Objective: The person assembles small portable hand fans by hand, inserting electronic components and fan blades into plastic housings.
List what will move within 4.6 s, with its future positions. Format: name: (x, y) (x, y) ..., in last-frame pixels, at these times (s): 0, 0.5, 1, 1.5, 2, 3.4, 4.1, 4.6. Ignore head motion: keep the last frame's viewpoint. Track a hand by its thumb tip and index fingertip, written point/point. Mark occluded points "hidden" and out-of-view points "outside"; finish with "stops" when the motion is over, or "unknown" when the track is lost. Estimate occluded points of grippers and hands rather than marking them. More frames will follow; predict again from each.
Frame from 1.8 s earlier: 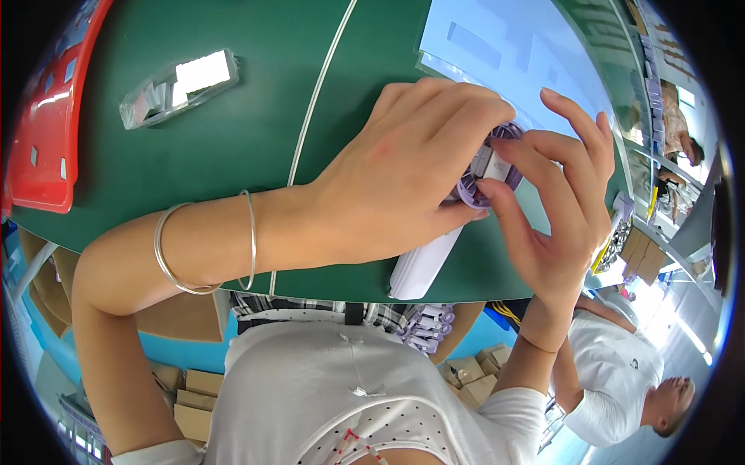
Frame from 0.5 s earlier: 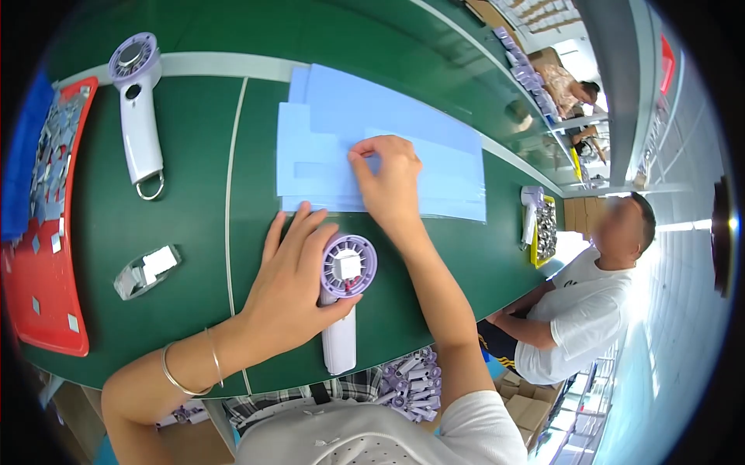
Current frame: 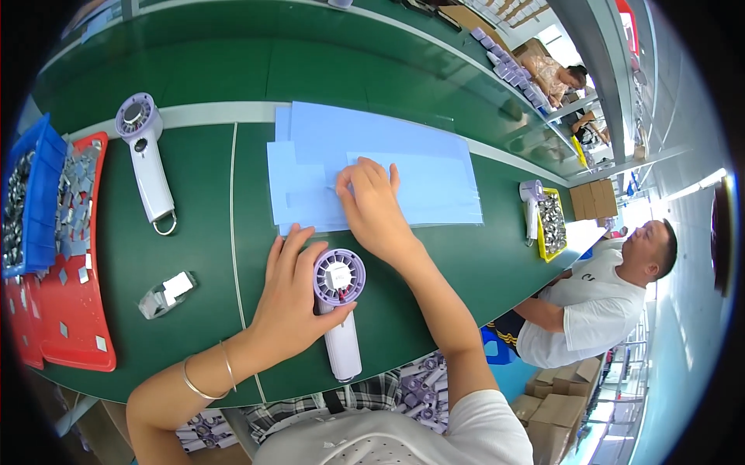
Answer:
purple and white handheld fan: (340, 309) (336, 314) (336, 314) (329, 309) (331, 310) (331, 309) (328, 319) (330, 317)
small blue square pad: hidden (337, 261) (336, 264) (340, 286) (330, 280) stops
left hand: (344, 306)/(323, 246) (335, 279)/(332, 246) (331, 265)/(332, 255) (343, 304)/(330, 235) (342, 308)/(336, 246) (340, 308)/(332, 245) (30, 207)/(28, 198) (29, 200)/(25, 192)
right hand: (348, 188)/(347, 184) (352, 254)/(355, 249) (356, 257)/(352, 244) (356, 283)/(358, 275) (351, 274)/(356, 271) (361, 265)/(366, 255) (355, 270)/(355, 260) (350, 268)/(350, 261)

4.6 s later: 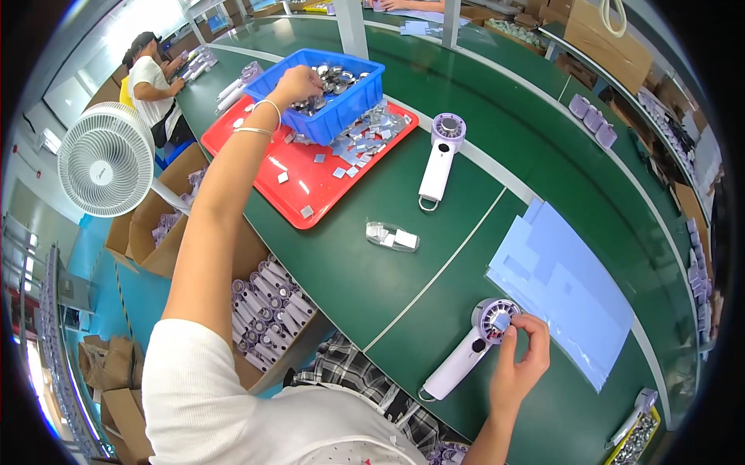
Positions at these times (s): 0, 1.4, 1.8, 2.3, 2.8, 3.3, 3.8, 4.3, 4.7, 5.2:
purple and white handheld fan: (474, 346) (474, 351) (476, 356) (470, 361) (455, 327) (461, 192) (418, 142) (438, 169) stops
round shiny metal cap: hidden (515, 325) (506, 323) (501, 326) (493, 291) (493, 165) hidden hidden hidden hidden
left hand: (324, 96)/(322, 89) (484, 364)/(521, 285) (490, 354)/(515, 306) (486, 361)/(513, 311) (474, 322)/(490, 271) (478, 179)/(477, 148) (439, 135)/(442, 111) (433, 228)/(446, 179) (400, 343)/(453, 358) (389, 315)/(446, 342)
right hand: (512, 329)/(516, 324) (507, 347)/(528, 330) (502, 341)/(519, 320) (490, 348)/(513, 333) (491, 339)/(515, 317) (488, 339)/(510, 316) (513, 319)/(536, 305) (514, 460)/outside outside outside

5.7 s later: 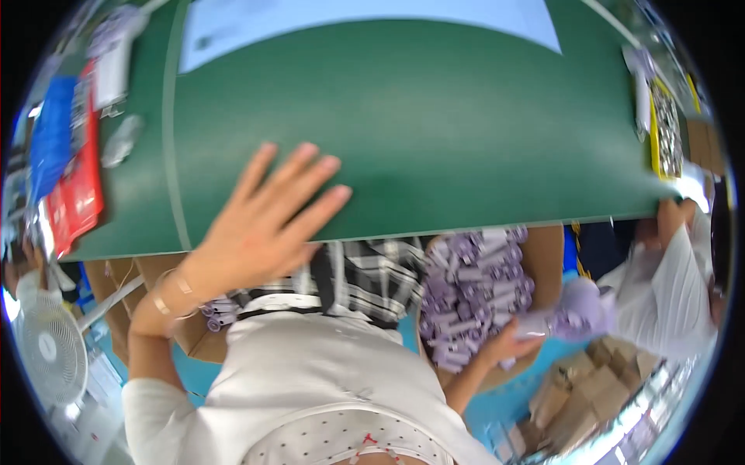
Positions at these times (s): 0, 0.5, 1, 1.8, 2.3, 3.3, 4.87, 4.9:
purple and white handheld fan: hidden (303, 148) (243, 138) (274, 133) (249, 147) (276, 127) (246, 147) (243, 148)
purple and white handheld fan: hidden (394, 99) (333, 105) (349, 110) (320, 129) (356, 111) (312, 133) (309, 135)
left hand: (298, 237)/(335, 184) (314, 205)/(267, 159) (268, 177)/(232, 115) (285, 183)/(265, 113) (249, 187)/(236, 122) (277, 179)/(269, 109) (251, 172)/(228, 120) (250, 171)/(228, 120)
right hand: (509, 310)/(538, 324) (335, 216)/(360, 178) (373, 145)/(366, 79) (365, 111)/(351, 99) (309, 127)/(315, 97) (359, 116)/(349, 92) (301, 128)/(303, 91) (300, 129)/(302, 92)

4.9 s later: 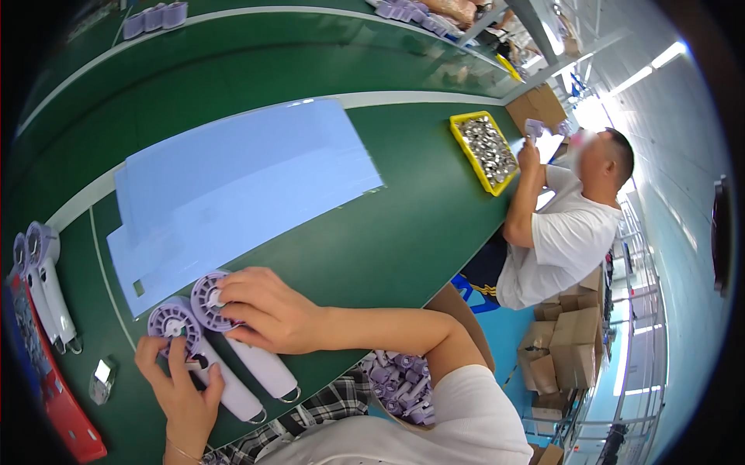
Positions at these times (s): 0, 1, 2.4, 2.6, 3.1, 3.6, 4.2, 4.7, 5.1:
purple and white handheld fan: (244, 337) (270, 320) (247, 337) (236, 350) (236, 350) (259, 322) (259, 324) (256, 325) (253, 325)
finned silver metal disc: hidden hidden hidden (176, 349) (234, 301) (255, 263) (226, 297) (221, 295) (220, 294)
left hand: (211, 370)/(180, 340) (173, 353)/(125, 326) unknown
right hand: (235, 333)/(228, 313) (278, 286)/(279, 234) (243, 306)/(227, 293) (245, 309)/(230, 302) (257, 272)/(243, 260) (288, 231)/(270, 205) (252, 279)/(245, 262) (246, 286)/(233, 272) (249, 281)/(234, 263)

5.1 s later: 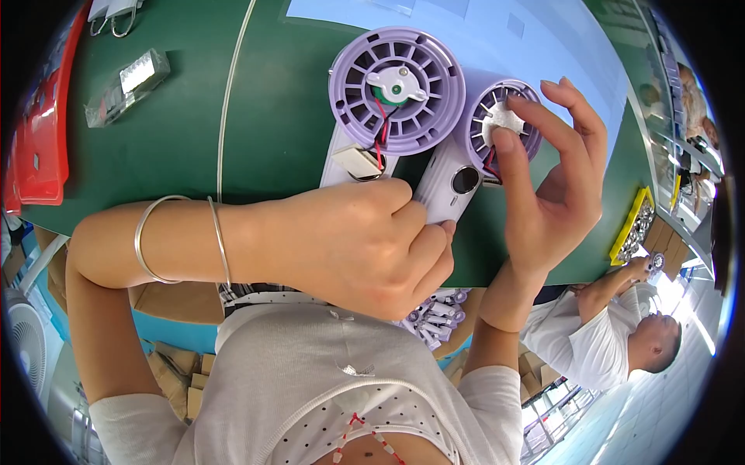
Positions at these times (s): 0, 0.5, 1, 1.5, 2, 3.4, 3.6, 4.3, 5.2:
purple and white handheld fan: (461, 179) (457, 191) (457, 191) (457, 191) (457, 191) (457, 191) (455, 196) (470, 196) (470, 196)
finned silver metal disc: (501, 121) (510, 135) stops
finned silver metal disc: hidden hidden (442, 83) (450, 137) (404, 95) stops
left hand: (403, 237)/(417, 224) (409, 289)/(413, 280) (390, 126)/(467, 48) (423, 108)/(477, 2) (376, 145)/(438, 32) (374, 160)/(420, 52) (372, 160)/(419, 55) (369, 227)/(420, 218) (421, 244)/(469, 222)
right hand: (502, 132)/(522, 103) (499, 220)/(525, 184) (481, 244)/(500, 258) (479, 122)/(495, 21) (449, 98)/(459, 72) (482, 162)/(579, 80) (464, 166)/(527, 73) (548, 105)/(559, 61) (595, 124)/(598, 113)

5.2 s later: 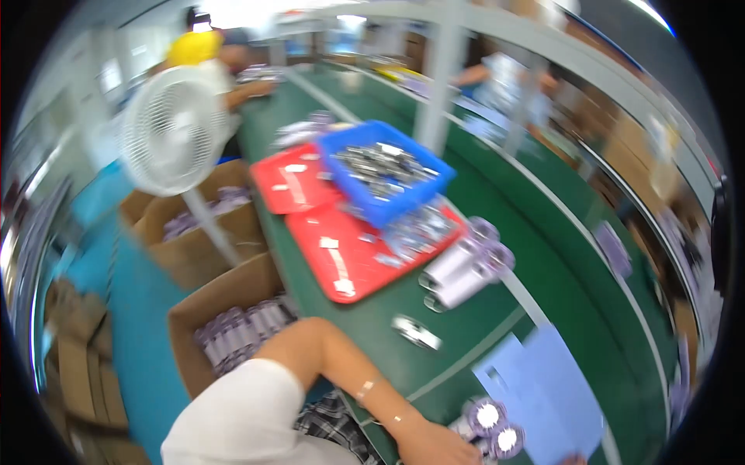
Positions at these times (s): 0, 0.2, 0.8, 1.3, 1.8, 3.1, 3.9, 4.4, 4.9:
small blue square pad: hidden hidden hidden (574, 462) (535, 445) (506, 446) (510, 447) (505, 449) (503, 448)
right hand: outside/(578, 462) outside/(580, 463) outside/(581, 460) (575, 463)/(576, 463) (532, 450)/(541, 443) (510, 447)/(528, 443) (506, 447)/(528, 438) (511, 446)/(529, 441) (510, 443)/(523, 438)

